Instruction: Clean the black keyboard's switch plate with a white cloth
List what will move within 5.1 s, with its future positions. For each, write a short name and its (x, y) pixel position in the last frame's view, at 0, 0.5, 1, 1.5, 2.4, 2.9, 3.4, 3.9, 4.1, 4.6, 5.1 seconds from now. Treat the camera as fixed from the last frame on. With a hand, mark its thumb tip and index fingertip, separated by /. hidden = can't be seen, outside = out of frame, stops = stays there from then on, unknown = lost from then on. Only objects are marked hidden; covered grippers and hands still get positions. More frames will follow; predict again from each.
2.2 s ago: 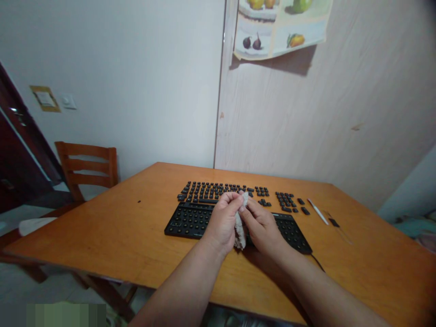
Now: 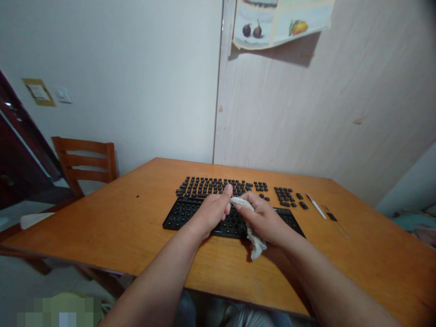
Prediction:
white cloth: (253, 231) (258, 240) (251, 230) (256, 240) (255, 238) (238, 240) (208, 238) (207, 236) (210, 234) (219, 235) (217, 229)
left hand: (233, 189)/(228, 215) (236, 196)/(233, 213) (233, 192)/(232, 219) (237, 199)/(235, 214) (183, 178)/(185, 189) (179, 178)/(182, 190) (175, 176)/(185, 191) (171, 175)/(186, 191) (174, 175)/(187, 192) stops
right hand: (238, 206)/(240, 209) (238, 204)/(239, 210) (241, 204)/(242, 209) (240, 202)/(240, 207) (239, 209)/(241, 211) (215, 217)/(219, 221) (181, 218)/(183, 219) (178, 221)/(179, 223) (183, 222)/(183, 223) (192, 222)/(192, 224) (192, 214)/(192, 214)

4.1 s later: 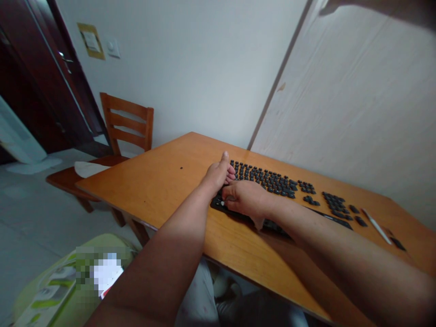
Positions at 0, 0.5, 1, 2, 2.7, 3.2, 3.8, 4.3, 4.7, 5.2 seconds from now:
white cloth: (258, 223) (270, 228) (271, 221) (263, 229) (271, 222) (277, 232) (290, 236) (295, 243) (306, 250) (318, 257)
left hand: (227, 152)/(234, 173) (229, 153)/(235, 175) (229, 153)/(235, 175) (230, 154)/(236, 175) (230, 154)/(235, 175) (232, 155)/(236, 176) (239, 160)/(237, 178) (240, 163)/(237, 179) stops
right hand: (229, 203)/(227, 204) (239, 206)/(238, 208) (241, 198)/(240, 197) (236, 206)/(235, 208) (239, 203)/(240, 204) (247, 212)/(244, 213) (262, 219)/(256, 220) (264, 218)/(263, 223) (272, 221)/(274, 228) (282, 226)/(281, 231)

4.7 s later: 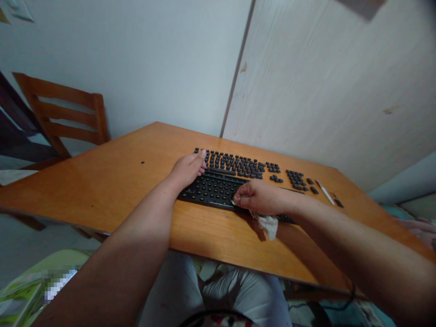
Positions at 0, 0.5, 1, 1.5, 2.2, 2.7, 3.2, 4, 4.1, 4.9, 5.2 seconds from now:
white cloth: (268, 224) (278, 228) (273, 228) (278, 209) (296, 212) (293, 220) (286, 225) (288, 227) (288, 227) (301, 225) (297, 215)
left hand: (205, 152)/(205, 168) (207, 153)/(206, 168) (206, 153)/(205, 169) (207, 153)/(205, 169) (222, 161)/(211, 170) (250, 185)/(243, 177) (245, 216)/(249, 180) (244, 217)/(249, 180) unknown
right hand: (238, 204)/(241, 210) (248, 207)/(249, 211) (247, 207)/(244, 210) (258, 187)/(258, 189) (275, 188)/(274, 190) (271, 197)/(266, 197) (264, 199)/(260, 201) (266, 202)/(261, 202) (266, 202)/(262, 203) (277, 204)/(275, 205) (278, 191)/(276, 192)

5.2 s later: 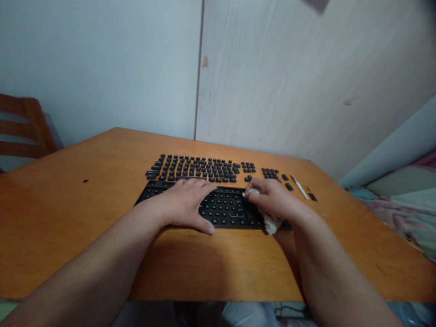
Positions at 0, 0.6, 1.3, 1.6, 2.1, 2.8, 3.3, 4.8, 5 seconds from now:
white cloth: (270, 221) (274, 232) (277, 229) (278, 228) (282, 231) (279, 232) (286, 218) (281, 215) (282, 216)
right hand: (250, 196)/(249, 198) (250, 210)/(249, 212) (253, 206)/(250, 207) (252, 207)/(252, 208) (254, 213)/(254, 213) (251, 213)/(252, 213) (265, 195)/(266, 195) (252, 200)/(252, 196) (252, 201)/(253, 198)

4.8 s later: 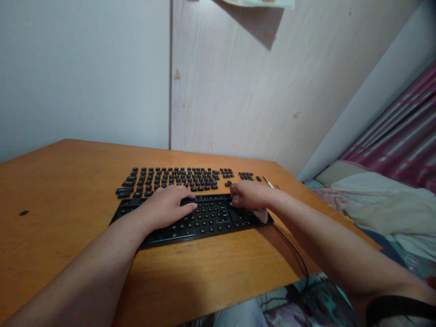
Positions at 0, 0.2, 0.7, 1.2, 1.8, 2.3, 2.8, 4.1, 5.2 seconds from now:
white cloth: (261, 214) (262, 215) (266, 215) (271, 213) (260, 215) (267, 214) (273, 213) (273, 216) (272, 218)
right hand: (235, 205)/(234, 201) (235, 205)/(235, 202) (241, 204)/(242, 202) (244, 203)/(244, 199) (235, 205)/(234, 202) (241, 204)/(241, 202) (248, 199)/(249, 198) (253, 198)/(251, 197) (252, 202)/(250, 203)

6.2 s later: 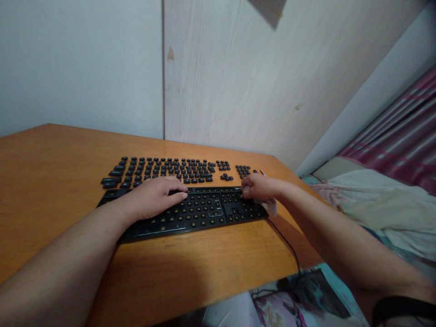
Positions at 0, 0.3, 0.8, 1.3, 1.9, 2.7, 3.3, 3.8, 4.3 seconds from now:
white cloth: (270, 206) (270, 205) (267, 207) (276, 207) (280, 209) (270, 213) (275, 207) (279, 209) (282, 209)
right hand: (247, 196)/(245, 196) (247, 197)/(246, 197) (246, 196)/(242, 196) (251, 196)/(251, 196) (256, 197)/(255, 194) (248, 201)/(246, 201) (248, 201)/(247, 201) (253, 201)/(253, 201) (256, 201)/(256, 200)

